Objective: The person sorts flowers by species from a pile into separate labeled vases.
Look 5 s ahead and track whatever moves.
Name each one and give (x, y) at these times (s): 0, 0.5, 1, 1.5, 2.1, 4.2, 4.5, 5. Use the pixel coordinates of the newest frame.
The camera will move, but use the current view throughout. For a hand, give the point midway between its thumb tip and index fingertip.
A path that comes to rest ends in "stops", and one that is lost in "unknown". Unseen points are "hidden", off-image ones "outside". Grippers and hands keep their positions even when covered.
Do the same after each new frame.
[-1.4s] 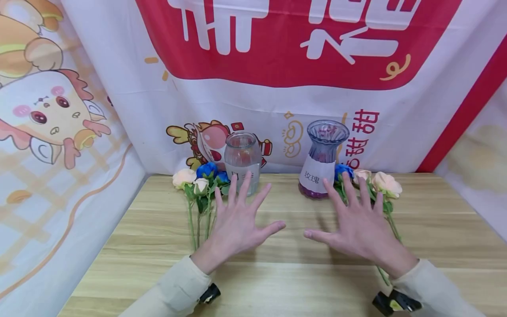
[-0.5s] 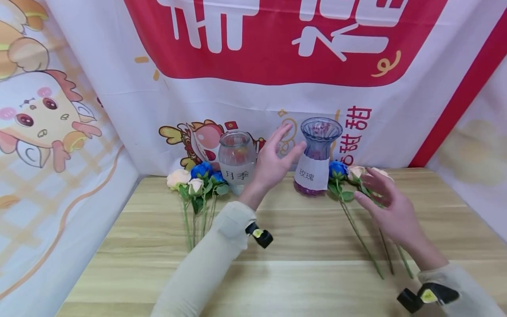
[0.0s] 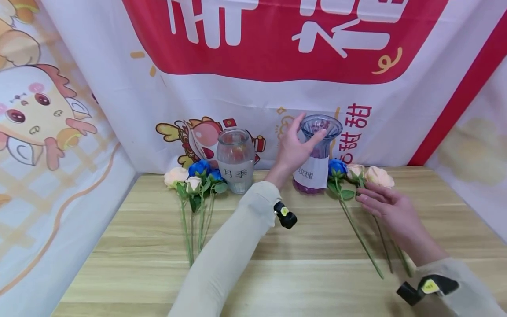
blue rose: (345, 210) (345, 210) (345, 210) (343, 207) (341, 206) hidden hidden (425, 135)
right hand: (360, 188) (349, 198) (343, 201) (336, 203) (334, 195) unknown

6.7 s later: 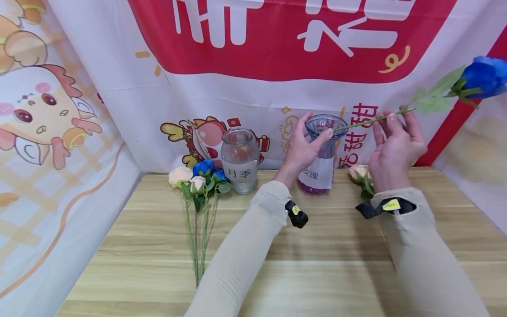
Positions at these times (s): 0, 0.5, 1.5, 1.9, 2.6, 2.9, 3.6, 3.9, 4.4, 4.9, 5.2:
blue rose: (426, 103) (407, 104) (371, 98) (358, 113) (352, 116) stops
left hand: (316, 120) (317, 120) (317, 119) (317, 120) (316, 119) (316, 120) (316, 119) (309, 124) (267, 155) (211, 173) (196, 178)
right hand: (393, 110) (371, 113) (347, 116) (343, 121) (338, 143) (334, 152) (330, 152) stops

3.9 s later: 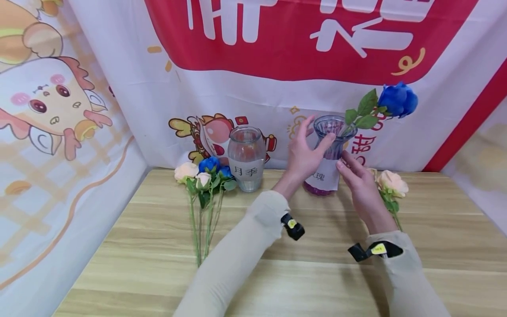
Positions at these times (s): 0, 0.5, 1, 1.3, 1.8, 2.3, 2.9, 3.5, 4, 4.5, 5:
blue rose: (212, 203) (212, 203) (212, 203) (212, 203) (212, 203) (212, 203) (213, 201) (212, 195) (211, 183) (209, 169) (196, 155)
left hand: (318, 124) (274, 155) (218, 171) (203, 175) (187, 185) (199, 195) (210, 202) (210, 197) (210, 188) (215, 177) (219, 160)

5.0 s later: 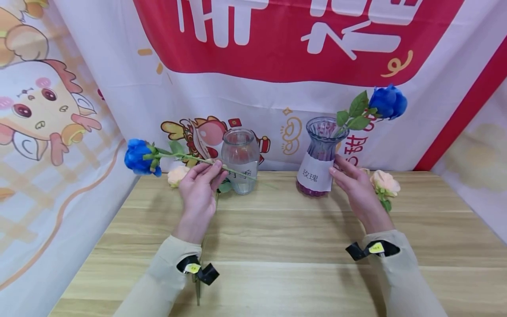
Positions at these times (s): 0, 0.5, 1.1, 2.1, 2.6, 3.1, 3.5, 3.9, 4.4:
blue rose: (189, 158) (192, 159) (211, 144) (237, 114) (252, 110) (255, 103) (266, 99) (281, 97) (287, 97)
left hand: (212, 162) (217, 151) (233, 136) (263, 114) (277, 112) (281, 108) (292, 109) (301, 114) (300, 113)

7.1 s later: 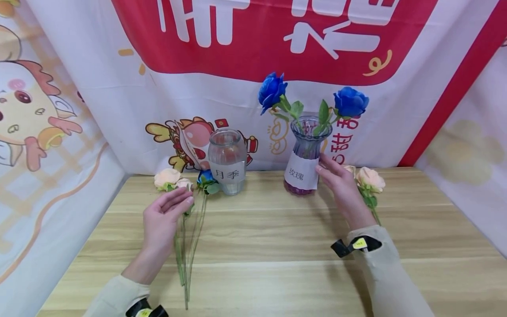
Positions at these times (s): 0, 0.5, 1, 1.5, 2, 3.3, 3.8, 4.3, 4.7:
blue rose: (202, 212) (202, 212) (202, 212) (202, 212) (202, 212) (207, 215) (213, 205) (212, 193) (214, 177)
left hand: (187, 192) (189, 199) (190, 204) (193, 207) (197, 210) (205, 209) (208, 201) (209, 190) (210, 175)

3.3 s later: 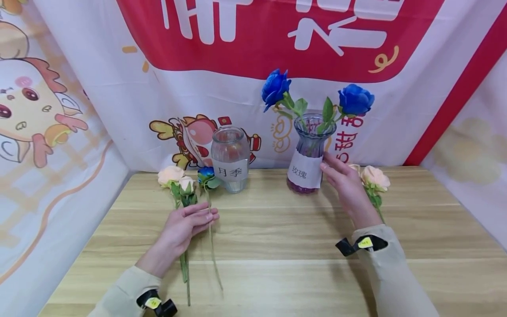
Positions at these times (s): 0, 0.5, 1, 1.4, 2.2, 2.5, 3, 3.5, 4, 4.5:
blue rose: (210, 213) (215, 203) (214, 191) (216, 175) (217, 144) (219, 135) (221, 126) (220, 122) (221, 114) (221, 111)
left hand: (207, 207) (211, 198) (211, 187) (213, 173) (218, 145) (221, 136) (226, 127) (229, 121) (231, 113) (231, 109)

